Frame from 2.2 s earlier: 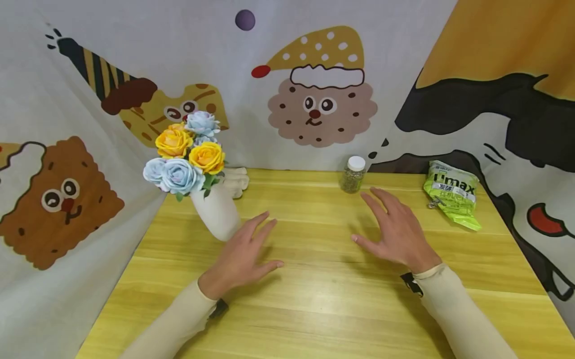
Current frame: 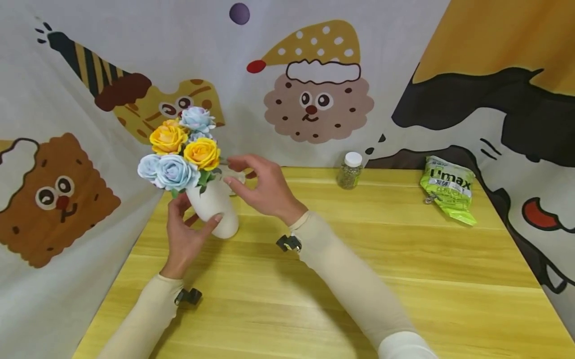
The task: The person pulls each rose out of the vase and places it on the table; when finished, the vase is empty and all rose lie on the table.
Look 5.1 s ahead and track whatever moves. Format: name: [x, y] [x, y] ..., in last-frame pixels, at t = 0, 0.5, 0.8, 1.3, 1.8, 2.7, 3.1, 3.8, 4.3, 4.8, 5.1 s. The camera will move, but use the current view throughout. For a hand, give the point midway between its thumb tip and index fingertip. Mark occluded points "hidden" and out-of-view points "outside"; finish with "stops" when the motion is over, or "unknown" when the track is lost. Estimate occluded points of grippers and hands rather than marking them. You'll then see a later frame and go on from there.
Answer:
yellow rose: [202, 154] [202, 154] [202, 154] [201, 153] [202, 151] [215, 138] [230, 125] [240, 113] [282, 99] [335, 107] [329, 127]
right hand: [227, 171] [210, 171] [208, 172] [211, 174] [211, 175] [215, 159] [225, 145] [230, 141] [261, 124] [307, 126] [310, 145]

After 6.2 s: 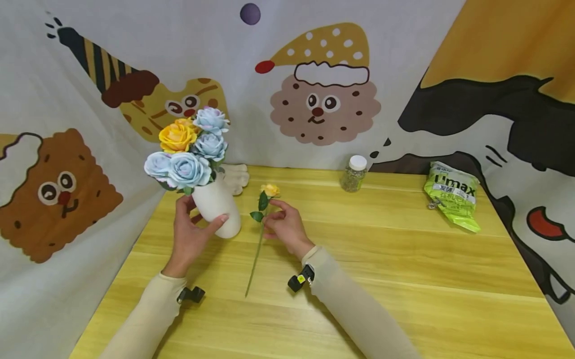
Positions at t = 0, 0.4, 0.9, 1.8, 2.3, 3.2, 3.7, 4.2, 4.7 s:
light blue rose: [210, 146] [210, 146] [210, 146] [210, 146] [210, 146] [210, 146] [209, 145] [211, 147] [219, 131]
right hand: [267, 211] [266, 218] [265, 220] [266, 196] [251, 175] [219, 167] [215, 167] [214, 166] [216, 146]

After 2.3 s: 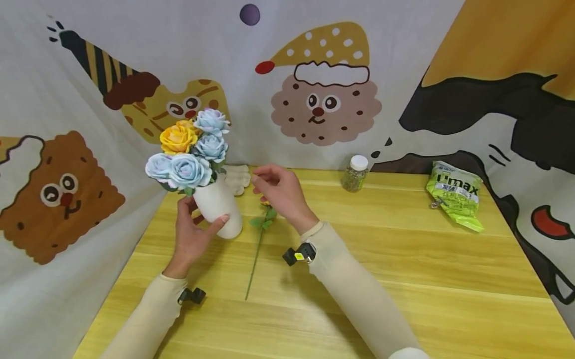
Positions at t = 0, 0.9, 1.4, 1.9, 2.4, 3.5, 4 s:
light blue rose: [211, 148] [211, 148] [207, 146] [210, 148] [216, 132] [300, 96] [342, 115]
right hand: [252, 176] [220, 168] [216, 168] [215, 166] [216, 147] [279, 122] [318, 130]

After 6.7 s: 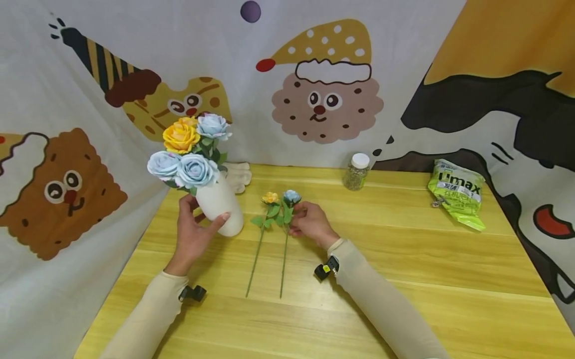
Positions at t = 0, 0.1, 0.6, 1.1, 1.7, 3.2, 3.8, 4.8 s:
light blue rose: [197, 171] [197, 171] [197, 171] [197, 171] [197, 171] [201, 167] [237, 138] [332, 123]
right hand: [292, 217] [292, 216] [296, 208] [286, 189] [252, 180] [209, 177] [226, 152] [299, 139]

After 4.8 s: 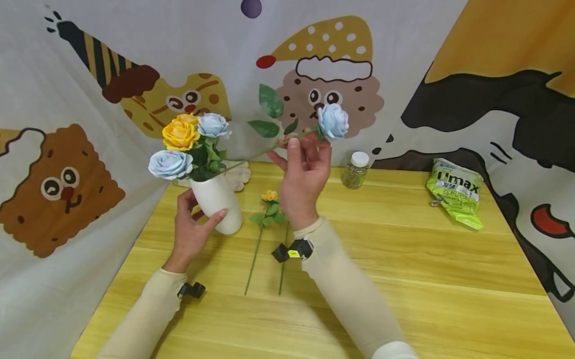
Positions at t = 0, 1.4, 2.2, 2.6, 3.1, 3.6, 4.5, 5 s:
light blue rose: [332, 122] [323, 165] [311, 194] stops
right hand: [299, 138] [317, 186] [311, 216] [308, 216] [310, 210] [296, 190] [241, 145] [217, 143]

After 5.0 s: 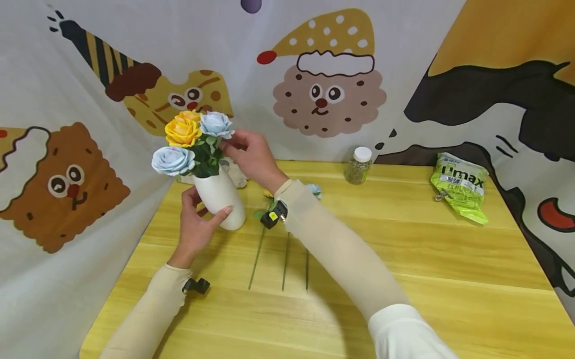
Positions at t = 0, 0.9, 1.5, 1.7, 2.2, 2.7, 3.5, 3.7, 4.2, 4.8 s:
light blue rose: [217, 125] [226, 126] [263, 98] [284, 95] [337, 104] [349, 122] [335, 157] [336, 168] [335, 188] [331, 193]
right hand: [219, 140] [225, 136] [253, 110] [271, 107] [319, 111] [327, 134] [329, 177] [333, 190] [338, 208] [333, 214]

